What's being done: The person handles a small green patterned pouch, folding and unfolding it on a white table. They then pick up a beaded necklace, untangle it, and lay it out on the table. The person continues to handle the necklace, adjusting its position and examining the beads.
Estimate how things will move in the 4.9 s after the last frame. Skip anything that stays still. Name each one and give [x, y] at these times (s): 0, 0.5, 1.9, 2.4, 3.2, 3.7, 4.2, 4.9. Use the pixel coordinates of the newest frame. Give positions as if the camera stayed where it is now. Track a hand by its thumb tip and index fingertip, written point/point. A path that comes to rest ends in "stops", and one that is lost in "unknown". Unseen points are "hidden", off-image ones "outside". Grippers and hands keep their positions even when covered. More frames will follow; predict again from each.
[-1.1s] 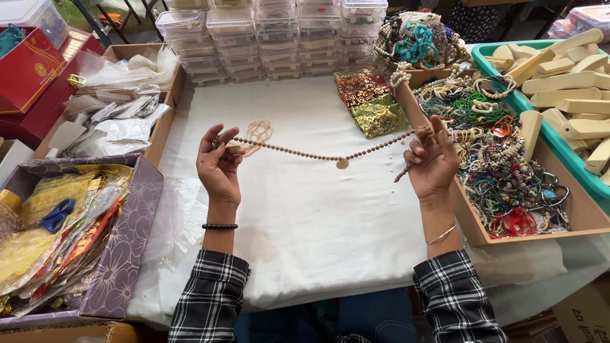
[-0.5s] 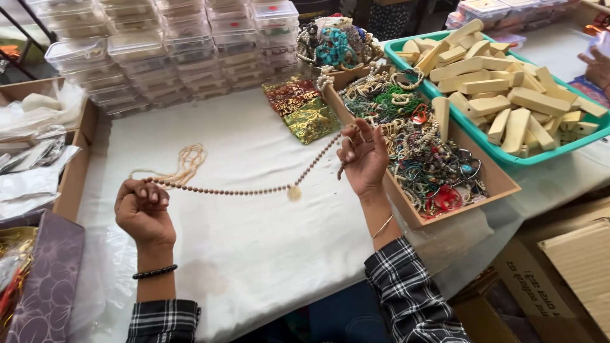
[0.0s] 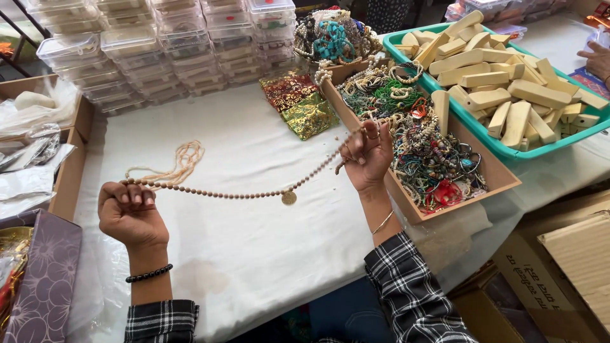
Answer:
brown beaded necklace with gold pendant: [287, 191] [274, 176] [274, 213] [242, 103] [239, 128] [257, 158] [270, 208] [269, 213]
left hand: [124, 198]/[123, 200] [114, 200]/[114, 203] [68, 197]/[103, 194] [82, 190]/[114, 166] [49, 205]/[82, 179] [40, 203]/[75, 185] [34, 210]/[70, 213] [25, 215]/[51, 208]
right hand: [388, 123]/[368, 123] [389, 122]/[370, 129] [364, 132]/[360, 129] [352, 131]/[344, 121] [379, 123]/[361, 117] [393, 118]/[373, 103] [395, 126]/[383, 135] [394, 131]/[381, 127]

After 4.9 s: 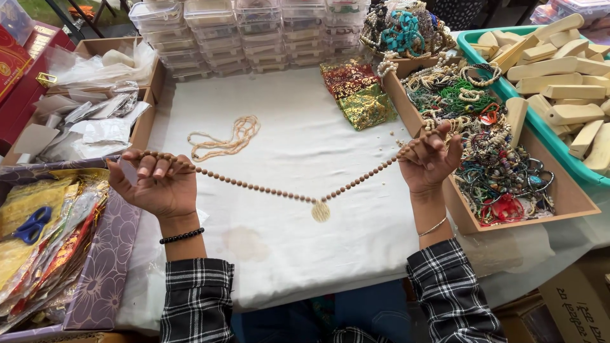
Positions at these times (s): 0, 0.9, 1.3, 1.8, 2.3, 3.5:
brown beaded necklace with gold pendant: [319, 201] [304, 130] [322, 228] [310, 160] [298, 133] [353, 264]
left hand: [107, 166]/[129, 163] [111, 167]/[154, 164] [110, 169]/[153, 179] [117, 165]/[158, 179] [163, 141]/[182, 117] [155, 224]/[158, 234]
right hand: [462, 137]/[449, 132] [451, 131]/[440, 126] [454, 138]/[442, 138] [460, 139]/[445, 146] [416, 122]/[406, 112] [493, 155]/[478, 166]

